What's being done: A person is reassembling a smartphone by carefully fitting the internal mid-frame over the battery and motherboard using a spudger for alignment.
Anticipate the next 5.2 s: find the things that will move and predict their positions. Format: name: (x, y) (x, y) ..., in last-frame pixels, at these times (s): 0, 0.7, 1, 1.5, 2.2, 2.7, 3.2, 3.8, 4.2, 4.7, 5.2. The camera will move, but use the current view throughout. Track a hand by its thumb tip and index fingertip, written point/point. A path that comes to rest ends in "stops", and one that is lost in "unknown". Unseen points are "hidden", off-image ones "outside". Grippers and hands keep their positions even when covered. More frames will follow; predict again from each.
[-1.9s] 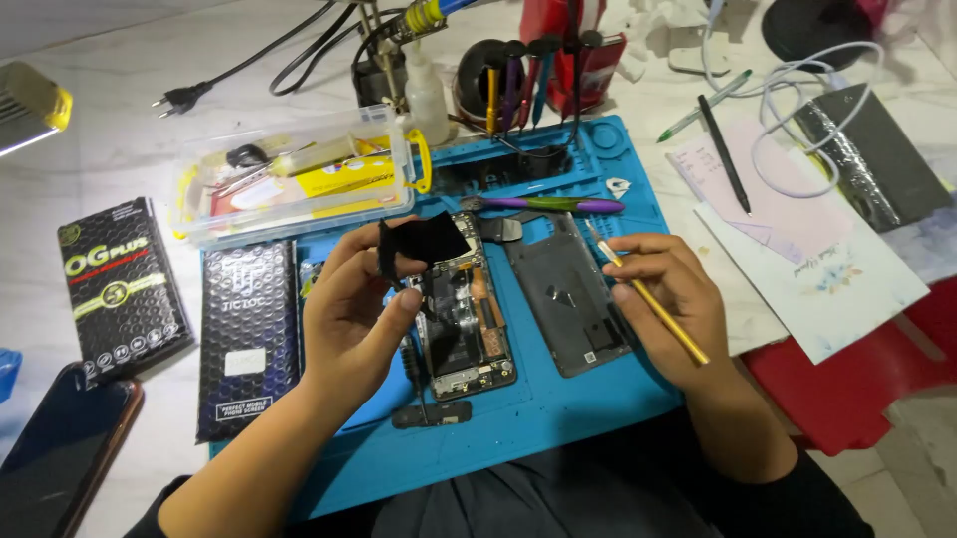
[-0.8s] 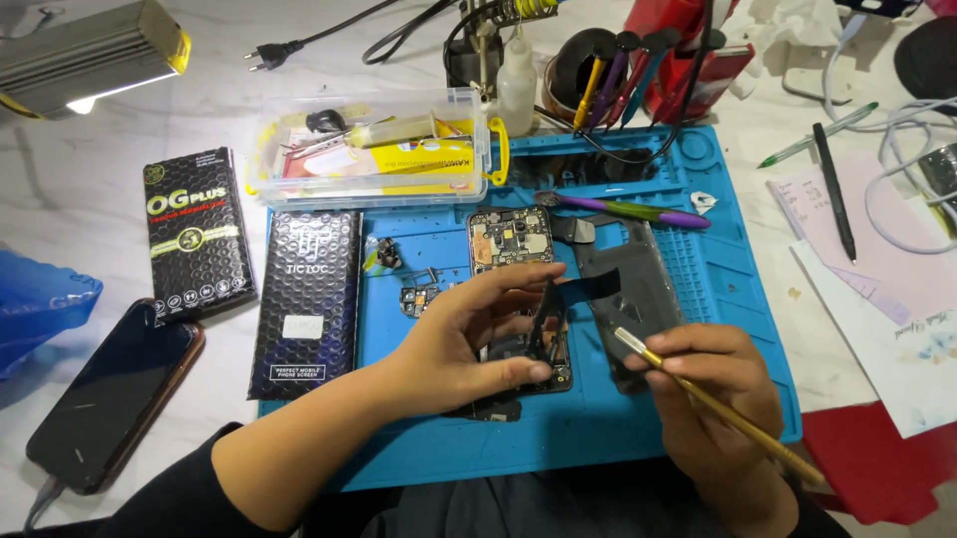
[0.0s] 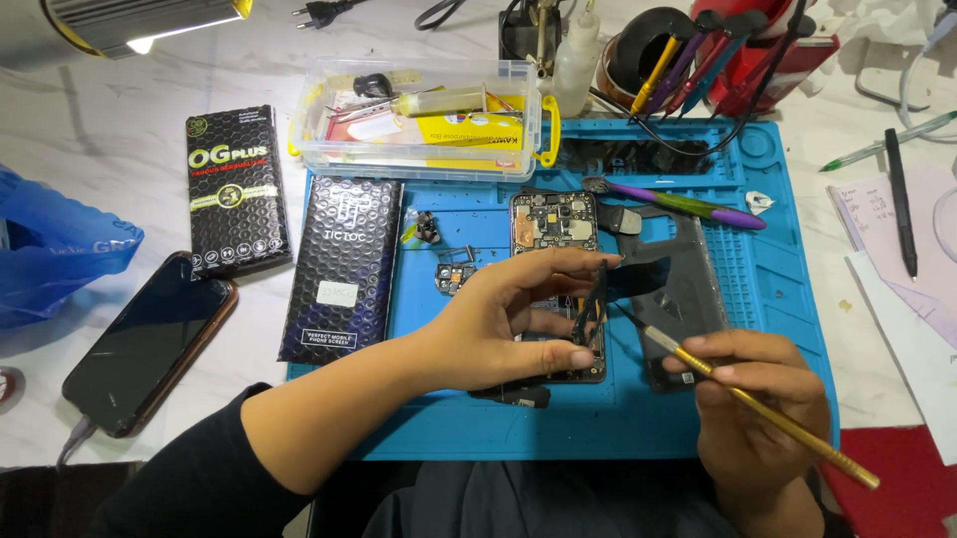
black plastic phone mid-frame with film flap: (601, 299) (604, 313) (605, 316) (596, 308) (597, 325) (597, 329) (598, 325) stops
gold-handled precision blade tool: (751, 400) (750, 417) (744, 417) (728, 422) (730, 425) (719, 448) (717, 441) (730, 428) stops
left hand: (585, 361)/(607, 266) (586, 374)/(617, 283) (581, 378)/(616, 288) (573, 367)/(600, 277) (573, 385)/(604, 292) (579, 387)/(606, 295) (576, 385)/(603, 289) (575, 374)/(598, 280) (574, 380)/(599, 284) stops
right hand: (709, 381)/(725, 373) (715, 401)/(727, 394) (707, 402)/(719, 396) (698, 413)/(710, 406) (709, 419)/(714, 411) (686, 442)/(695, 432) (684, 438)/(697, 427) (695, 420)/(704, 409) stops

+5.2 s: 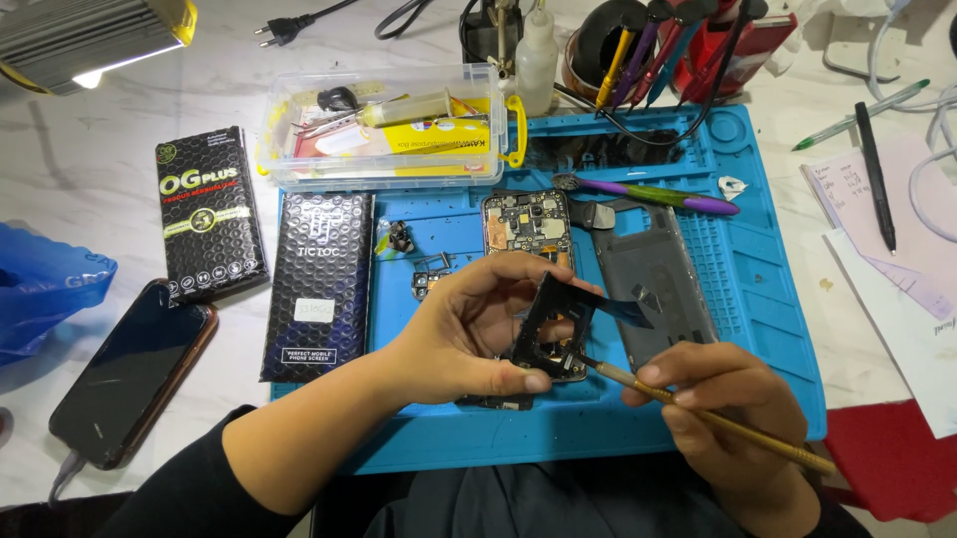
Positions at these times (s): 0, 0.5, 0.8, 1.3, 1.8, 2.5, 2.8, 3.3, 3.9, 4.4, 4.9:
black plastic phone mid-frame with film flap: (559, 320) (556, 312) (561, 283) (562, 296) (570, 311) (580, 298) (583, 302) (580, 305) (579, 306) (579, 309) (604, 324)
gold-handled precision blade tool: (707, 415) (708, 414) (714, 401) (717, 385) (714, 386) (705, 392) (718, 384) (720, 381) (717, 387) (702, 411) (721, 402)
left hand: (538, 386)/(558, 280) (542, 370)/(553, 255) (558, 342)/(547, 251) (570, 349)/(541, 283) (571, 360)/(554, 312) (571, 353)/(558, 303) (574, 350)/(559, 310) (573, 350)/(555, 311) (574, 354)/(553, 312) (565, 359)/(556, 314) (566, 366)/(572, 336)
right hand: (671, 409)/(680, 400) (672, 407)/(689, 401) (682, 398)/(711, 393) (688, 369)/(701, 367) (687, 375)/(694, 367) (660, 372)/(683, 372) (679, 363)/(691, 361) (690, 358)/(694, 358) (687, 361)/(690, 361) (676, 404)/(689, 401) (670, 379)/(682, 377)

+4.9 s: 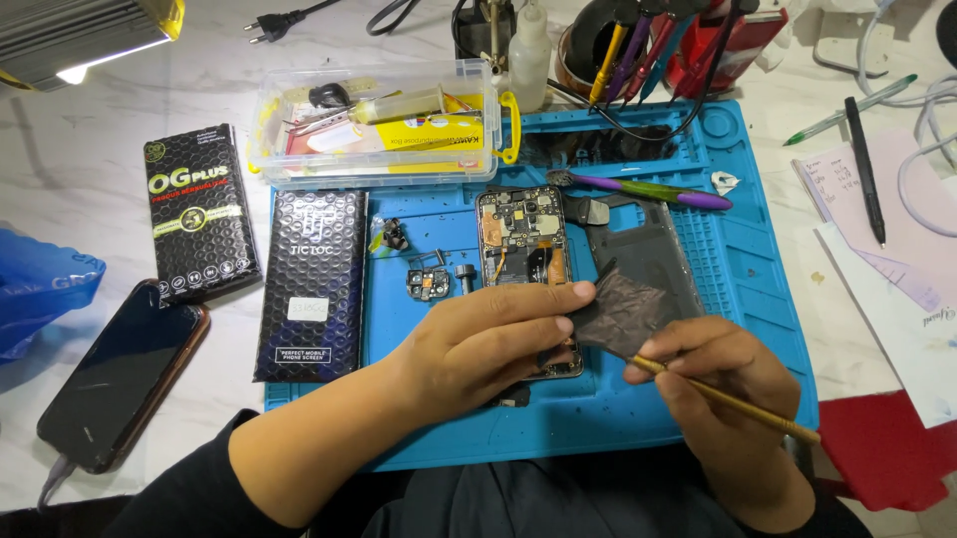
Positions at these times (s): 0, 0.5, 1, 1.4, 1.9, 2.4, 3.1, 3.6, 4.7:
black plastic phone mid-frame with film flap: (595, 317) (590, 318) (571, 292) (579, 283) (596, 281) (576, 282) (572, 288) (562, 280) (588, 289)
gold-handled precision blade tool: (712, 393) (703, 398) (699, 382) (703, 394) (703, 390) (684, 399) (673, 402) (674, 404) (723, 353)
left hand: (558, 359)/(563, 329) (560, 365)/(562, 326) (566, 349)/(551, 270) (559, 341)/(556, 258) (544, 312)/(547, 271) (551, 320)/(506, 320) (564, 332)/(508, 332) (561, 327)/(541, 304) (559, 316)/(532, 321)
right hand: (661, 371)/(673, 369) (660, 381)/(676, 381) (667, 358)/(684, 358) (676, 378)/(689, 370) (668, 370)/(686, 365) (654, 381)/(673, 376) (647, 389)/(661, 384) (646, 390)/(669, 393) (685, 342)/(703, 336)

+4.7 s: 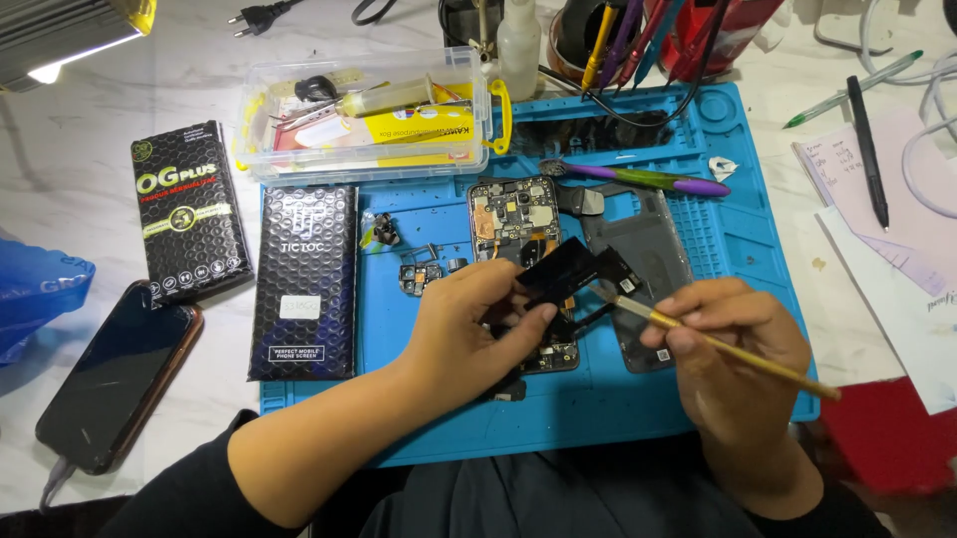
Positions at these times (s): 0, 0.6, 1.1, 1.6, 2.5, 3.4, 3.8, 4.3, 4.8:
black plastic phone mid-frame with film flap: (577, 281) (561, 340) (533, 342) (519, 356) (530, 345) (549, 369) (549, 367) (555, 376) (551, 380)
gold-handled precision blade tool: (715, 344) (742, 352) (699, 394) (694, 353) (716, 357) (708, 369) (699, 365) (699, 368) (704, 342)
left hand: (548, 309)/(520, 315) (536, 305)/(541, 311) (508, 299)/(510, 314) (506, 324)/(512, 330) (511, 312)/(515, 322) (531, 331)/(538, 340) (532, 329)/(535, 336) (538, 338)/(546, 347) (528, 342)/(547, 335)
right hand: (677, 333)/(695, 327) (687, 359)/(725, 336) (658, 391)/(667, 380) (662, 355)/(675, 342) (678, 361)/(703, 348) (659, 366)/(691, 361) (657, 368)/(678, 358) (658, 372)/(683, 363) (681, 367)/(712, 317)

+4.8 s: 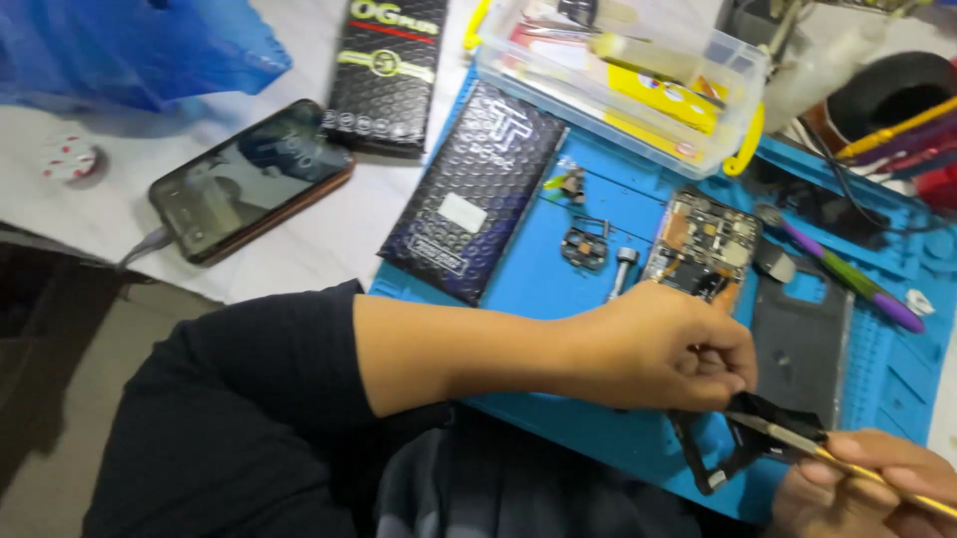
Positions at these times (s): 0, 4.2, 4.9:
black plastic phone mid-frame with film flap: (725, 433) (796, 330) (804, 334)
gold-handled precision blade tool: (852, 468) (864, 440) (890, 534)
left hand: (717, 384)/(739, 388) (745, 378)/(784, 280) (768, 382)/(824, 284)
right hand: (807, 476)/(879, 450) (868, 440)/(825, 448) (883, 519)/(901, 517)

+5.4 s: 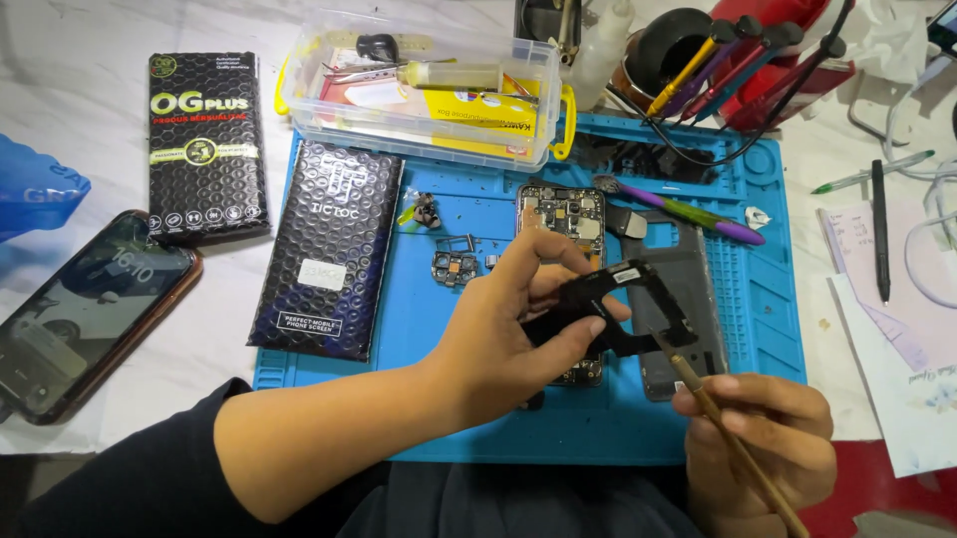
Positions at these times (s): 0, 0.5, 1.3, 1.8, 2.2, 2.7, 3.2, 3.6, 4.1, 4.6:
black plastic phone mid-frame with film flap: (613, 309) (619, 324) (618, 293) (620, 294) (620, 292) (630, 298) (632, 296) (626, 289) (641, 319) (645, 326)
gold-handled precision blade tool: (733, 438) (678, 424) (647, 414) (653, 417) (660, 410) (664, 411) (653, 422) (698, 424) (760, 406) (742, 406)
left hand: (599, 326)/(581, 281) (609, 336)/(563, 340) (602, 316)/(551, 325) (605, 316)/(559, 330) (606, 313)/(566, 332) (609, 315)/(583, 334) (602, 317)/(578, 333) (605, 312)/(562, 322) (617, 333)/(588, 331) (624, 345)/(571, 335)
right hand: (699, 418)/(730, 420) (655, 441)/(675, 430) (626, 395)/(638, 395) (630, 395)/(636, 398) (635, 384)/(643, 387) (641, 380)/(647, 388) (628, 398)/(640, 409) (663, 400)/(675, 390) (731, 386)/(734, 384) (716, 388)/(722, 391)

